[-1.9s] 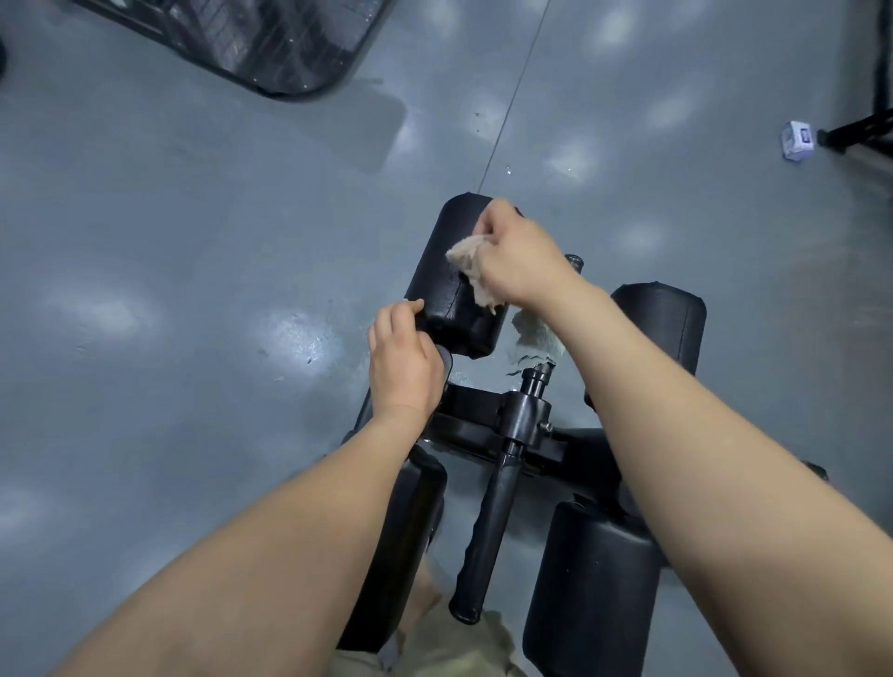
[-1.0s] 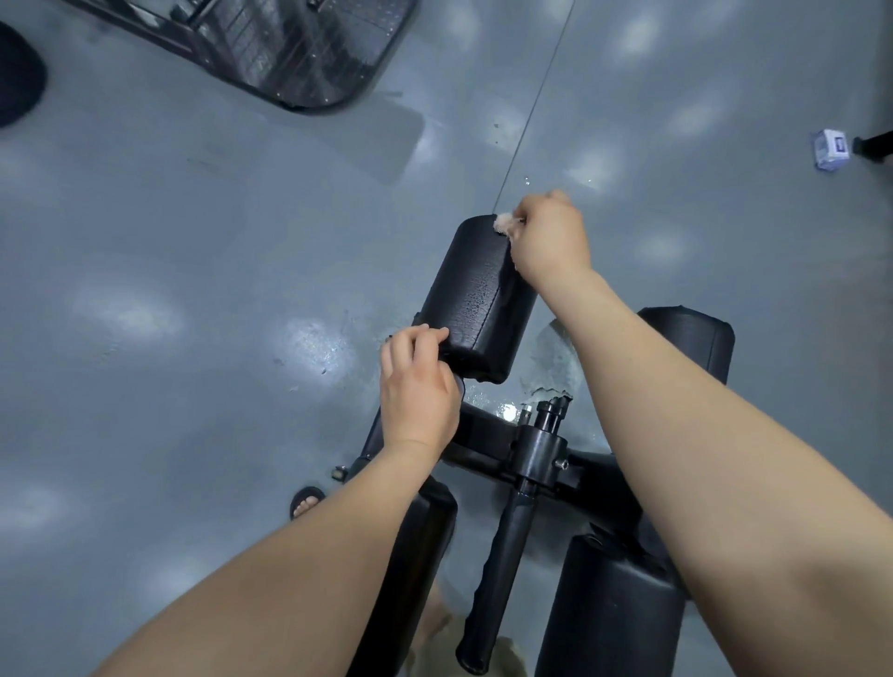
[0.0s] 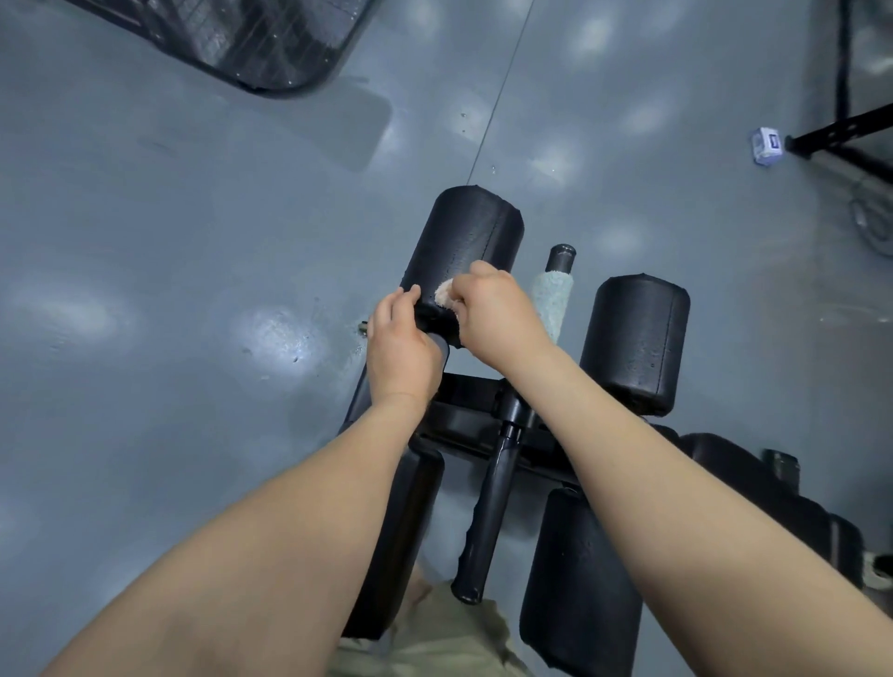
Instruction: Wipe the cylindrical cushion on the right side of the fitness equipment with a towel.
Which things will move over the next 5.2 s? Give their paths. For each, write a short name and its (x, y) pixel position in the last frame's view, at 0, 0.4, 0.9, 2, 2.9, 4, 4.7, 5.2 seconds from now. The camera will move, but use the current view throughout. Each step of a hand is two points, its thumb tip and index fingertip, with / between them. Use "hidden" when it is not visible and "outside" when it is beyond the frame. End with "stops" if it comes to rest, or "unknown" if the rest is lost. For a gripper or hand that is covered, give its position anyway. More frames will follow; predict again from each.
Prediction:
small crumpled white towel: (445, 293) (445, 320) (496, 222) (457, 236) (446, 303) (504, 217) (470, 228) (452, 281)
left hand: (408, 337)/(410, 289) (407, 336)/(412, 290) (414, 314)/(411, 289) (411, 328)/(412, 291) (414, 333)/(405, 291) (414, 330)/(417, 298) (418, 332)/(423, 293) (410, 334)/(409, 290)
right hand: (471, 302)/(458, 308) (481, 334)/(452, 326) (514, 214)/(509, 212) (481, 247)/(458, 255) (477, 321)/(449, 316) (519, 205)/(505, 227) (491, 235)/(468, 233) (475, 286)/(449, 272)

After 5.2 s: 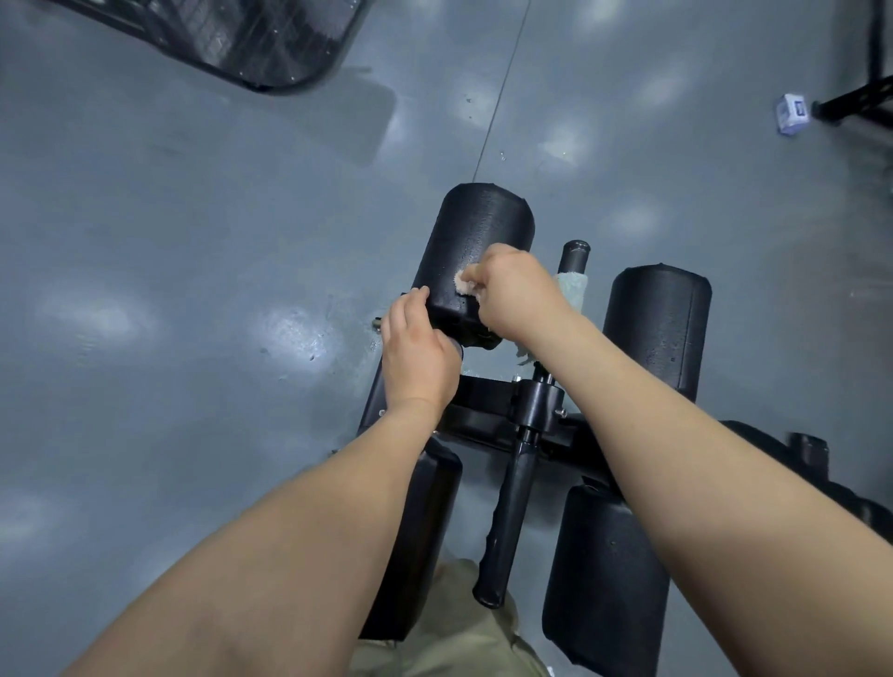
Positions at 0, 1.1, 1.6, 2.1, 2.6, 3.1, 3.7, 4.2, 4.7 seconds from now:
small crumpled white towel: (463, 282) (501, 219) (482, 207) (472, 199) (455, 251) (442, 300) (508, 182) (494, 189) (483, 227)
left hand: (423, 338)/(420, 293) (423, 337)/(424, 293) (425, 337)/(425, 295) (424, 337)/(425, 295) (426, 337)/(427, 292) (421, 339)/(416, 296) (429, 338)/(443, 304) (429, 338)/(433, 292) (424, 341)/(436, 292)
right hand: (487, 287)/(461, 272) (517, 197)/(509, 184) (500, 213)/(503, 203) (492, 207)/(474, 200) (477, 263)/(443, 247) (456, 328)/(438, 305) (520, 182)/(513, 189) (510, 191)/(500, 183) (496, 229)/(498, 237)

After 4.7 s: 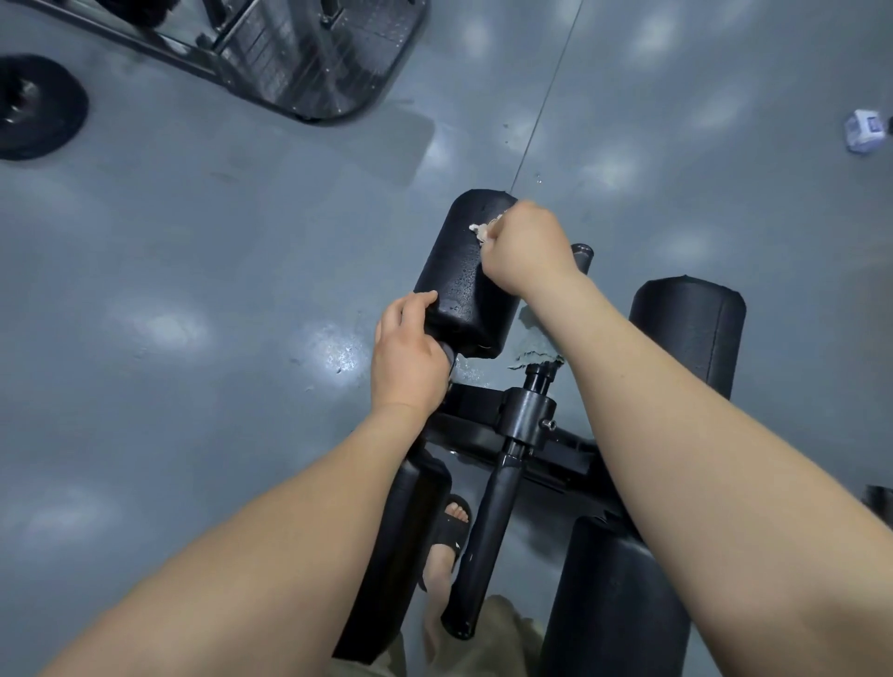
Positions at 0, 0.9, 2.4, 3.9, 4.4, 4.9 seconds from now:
small crumpled white towel: (483, 232) (456, 309) (496, 201) (477, 259) (496, 199) (462, 264)
right hand: (495, 233)/(500, 243) (482, 317)/(479, 321) (523, 217)/(506, 212) (503, 256)/(472, 259) (524, 214)/(504, 220) (481, 280)/(458, 275)

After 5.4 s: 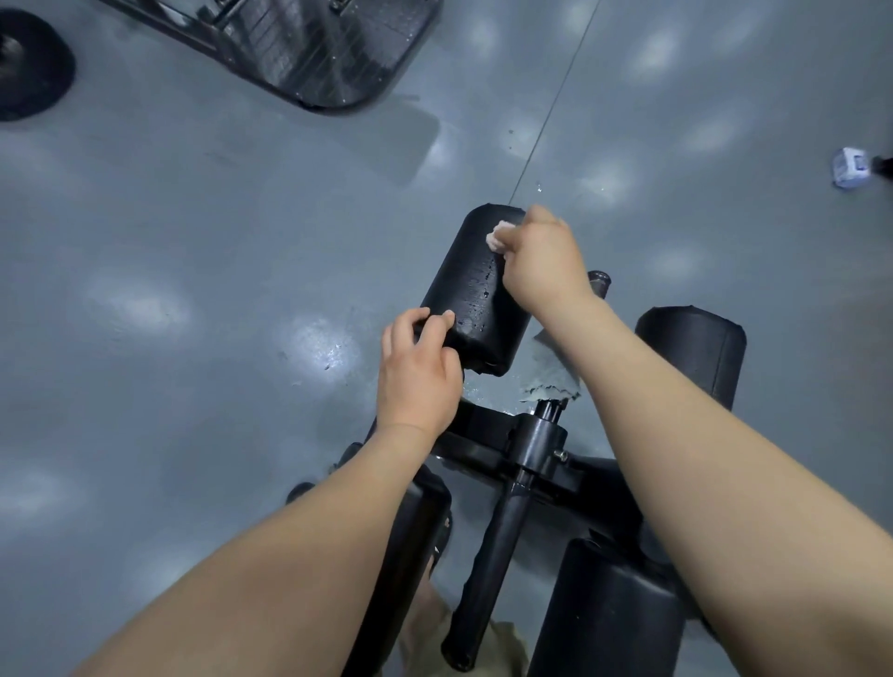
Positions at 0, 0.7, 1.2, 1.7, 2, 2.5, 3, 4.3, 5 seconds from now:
small crumpled white towel: (500, 237) (487, 254) (483, 248) (457, 312) (457, 342) (483, 270) (458, 335) (489, 230) (450, 319)
left hand: (436, 352)/(447, 320) (434, 350)/(446, 319) (432, 350)/(446, 319) (425, 359)/(442, 319) (422, 355)/(433, 313) (416, 357)/(426, 313) (416, 360)/(424, 317) (417, 358)/(426, 315) (414, 358)/(413, 313)
right hand: (524, 254)/(503, 260) (510, 262)/(490, 272) (509, 259)/(485, 261) (479, 323)/(459, 327) (484, 347)/(460, 352) (506, 281)/(484, 290) (484, 334)/(458, 338) (509, 237)/(493, 231) (474, 333)/(462, 326)

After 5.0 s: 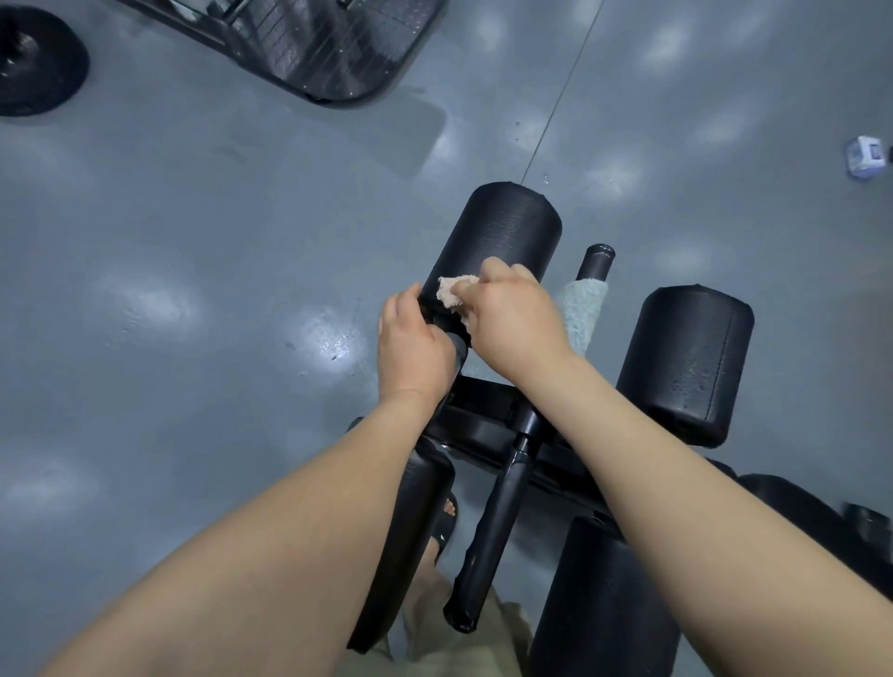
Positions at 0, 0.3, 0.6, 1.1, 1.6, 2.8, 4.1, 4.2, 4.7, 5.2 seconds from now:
small crumpled white towel: (453, 293) (486, 261) (465, 286) (467, 279) (452, 298) (518, 194) (526, 195) (525, 192) (504, 204) (488, 244)
left hand: (418, 332)/(417, 288) (417, 336)/(428, 294) (429, 337)/(433, 289) (419, 332)/(425, 290) (421, 334)/(427, 295) (424, 332)/(438, 298) (419, 331)/(430, 293) (420, 333)/(433, 294) stops
right hand: (477, 306)/(466, 300) (508, 262)/(492, 266) (486, 297)/(475, 291) (485, 285)/(458, 280) (472, 300)/(443, 295) (537, 207)/(523, 200) (550, 206)/(524, 211) (538, 213)/(522, 210) (534, 221)/(508, 208) (513, 261)/(493, 243)

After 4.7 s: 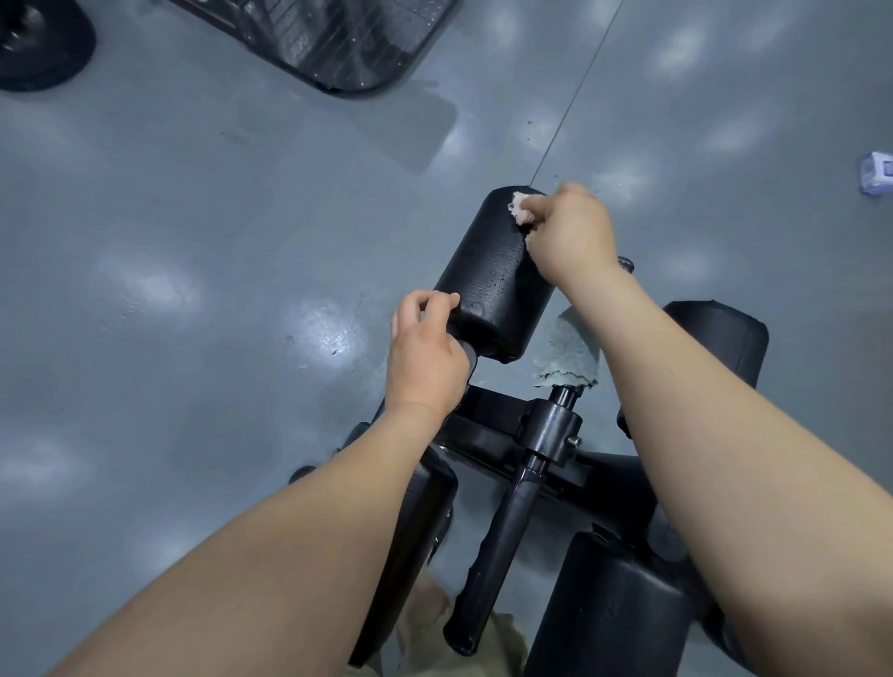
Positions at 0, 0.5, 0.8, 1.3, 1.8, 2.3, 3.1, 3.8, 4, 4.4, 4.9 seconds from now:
small crumpled white towel: (520, 209) (503, 251) (491, 275) (475, 312) (476, 330) (494, 277) (529, 241) (546, 195) (557, 199) (541, 193) (523, 222)
right hand: (551, 230)/(524, 214) (528, 269)/(508, 249) (515, 292)/(492, 269) (502, 334)/(482, 325) (490, 339)/(475, 335) (521, 289)/(503, 267) (543, 249)/(533, 241) (576, 212)/(552, 202) (582, 213)/(563, 210) (570, 214)/(540, 211) (551, 242)/(527, 223)

